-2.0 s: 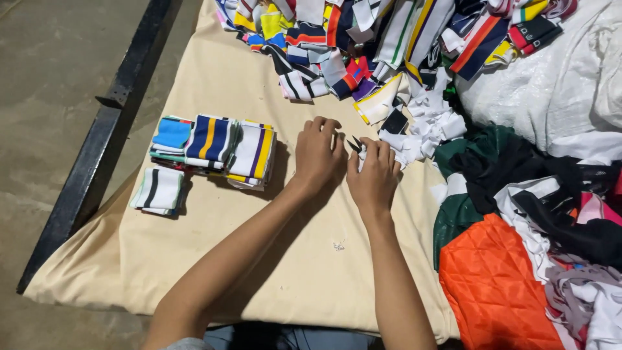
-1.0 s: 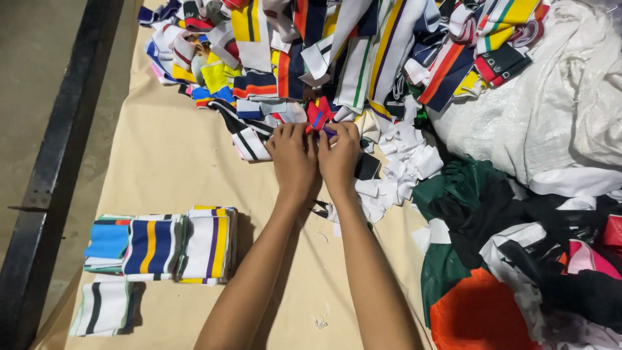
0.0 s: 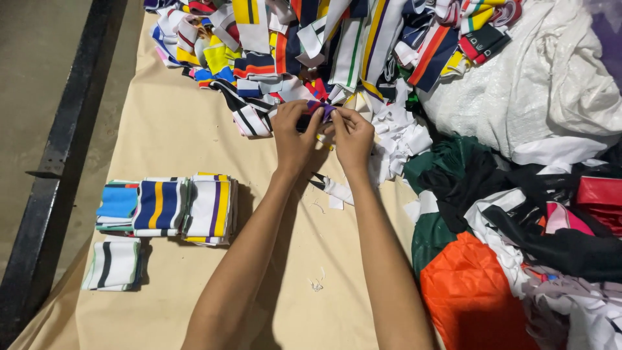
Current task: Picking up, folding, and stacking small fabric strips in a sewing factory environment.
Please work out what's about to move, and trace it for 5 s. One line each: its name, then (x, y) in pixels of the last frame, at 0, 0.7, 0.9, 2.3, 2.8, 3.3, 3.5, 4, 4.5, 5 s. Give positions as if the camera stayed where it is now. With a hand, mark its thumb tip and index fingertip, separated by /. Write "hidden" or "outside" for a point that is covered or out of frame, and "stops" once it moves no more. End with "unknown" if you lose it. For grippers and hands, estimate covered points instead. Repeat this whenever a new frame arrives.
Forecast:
purple fabric strip with red stripe: (317, 113) (299, 191) (297, 200) (293, 196) (319, 206) (311, 197) (314, 193) (310, 193) (148, 214) (120, 190)
left hand: (323, 110)/(315, 112) (297, 184)/(300, 188) (295, 185)/(300, 194) (275, 175)/(290, 163) (321, 217)/(331, 192) (310, 195)/(312, 183) (305, 200)/(303, 189) (298, 208)/(296, 196) (127, 246)/(116, 228) (88, 213)/(85, 210)
right hand: (333, 112)/(330, 109) (295, 199)/(295, 187) (297, 208)/(302, 220) (304, 211)/(302, 216) (329, 187)/(319, 200) (312, 203)/(309, 197) (318, 197)/(318, 189) (314, 200)/(317, 191) (129, 231)/(125, 217) (101, 189)/(94, 179)

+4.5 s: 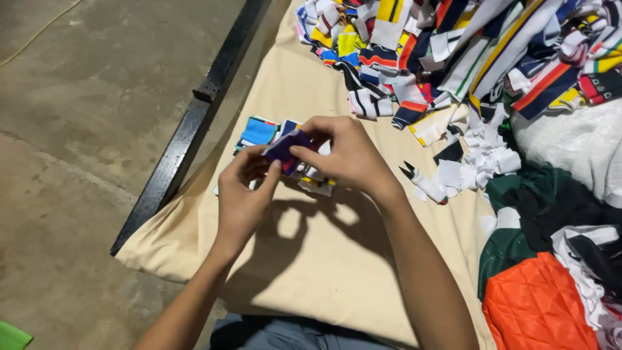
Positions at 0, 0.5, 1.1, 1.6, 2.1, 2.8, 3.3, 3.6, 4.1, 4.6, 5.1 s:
purple fabric strip with red stripe: (288, 149) (254, 127) (255, 134) (257, 136) (259, 134) stops
navy fabric strip with orange stripe: (410, 102) (410, 102) (410, 102) (410, 102) (410, 102) (410, 102) (410, 102) (410, 102) (413, 100) (409, 122) (401, 169)
white-wrapped thread snips: (425, 184) (425, 184) (425, 184) (425, 184) (425, 184) (425, 179) (415, 193) (416, 212) stops
left hand: (279, 164)/(274, 148) (246, 134)/(240, 132) (245, 144)/(249, 133) (252, 140)/(256, 121) (251, 150)/(260, 126) (404, 177)/(405, 169) (405, 169)/(402, 174) (404, 169)/(399, 174) (409, 127)/(411, 105) (426, 158)/(417, 155) (412, 208)/(400, 202)
right hand: (293, 151)/(292, 139) (256, 119)/(251, 110) (262, 121)/(258, 116) (259, 119)/(260, 116) (370, 138)/(371, 141) (414, 180)/(424, 166) (414, 176)/(424, 171) (426, 173)/(423, 174) (417, 138)/(420, 135) (416, 139)/(407, 144) (403, 166)/(399, 162)

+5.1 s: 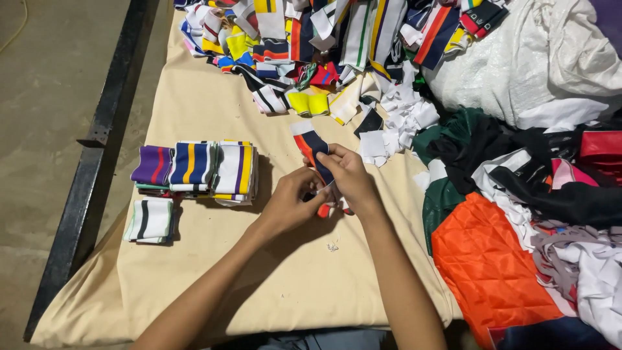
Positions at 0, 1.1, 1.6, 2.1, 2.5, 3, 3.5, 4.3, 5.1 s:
navy fabric strip with orange stripe: (316, 157) (331, 167) (300, 184) (307, 186) (321, 176) (309, 180) (308, 184) (305, 182) (316, 192)
left hand: (330, 194)/(320, 192) (301, 211)/(308, 187) (291, 167)/(282, 152) (311, 169)/(299, 151) (306, 179)/(309, 169) (299, 161)/(305, 159) (311, 174)/(304, 158) (295, 158)/(295, 149) (311, 171)/(314, 161)
right hand: (311, 156)/(308, 152) (339, 152)/(330, 131) (309, 177)/(313, 188) (314, 182)/(306, 183) (327, 159)/(321, 155) (301, 179)/(303, 205) (322, 160)/(312, 172) (299, 182)/(296, 177) (316, 170)/(317, 168)

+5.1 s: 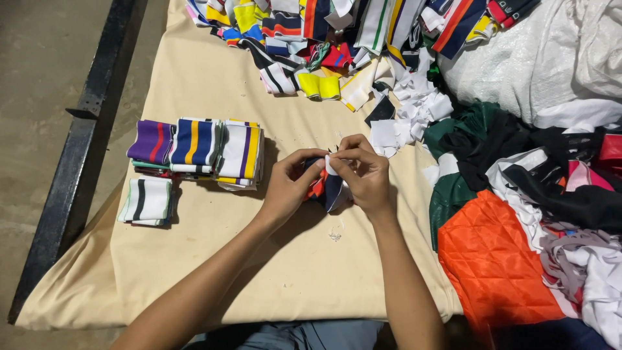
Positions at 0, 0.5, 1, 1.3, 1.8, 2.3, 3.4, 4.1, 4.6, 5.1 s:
navy fabric strip with orange stripe: (326, 182) (330, 181) (331, 180) (327, 179) (325, 178) (323, 181) (311, 187) (314, 189) (312, 191) (312, 194)
white-wrapped thread snips: (337, 152) (337, 152) (337, 152) (337, 152) (337, 152) (347, 180) (342, 169) (344, 173) (339, 183) (335, 187)
left hand: (323, 160)/(326, 149) (331, 168)/(328, 159) (327, 166)/(325, 149) (323, 162)/(321, 152) (328, 164)/(324, 154) (318, 164)/(327, 153) (310, 173)/(314, 155) (314, 183)/(323, 167) (313, 189)/(320, 161) (315, 196)/(324, 167)
right hand: (329, 160)/(330, 157) (331, 150)/(334, 146) (334, 148)/(335, 145) (330, 151)/(332, 145) (337, 145)/(335, 145) (345, 173)/(360, 163) (320, 173)/(323, 169) (341, 161)/(323, 164) (338, 179)/(336, 204) (335, 188)/(321, 190)

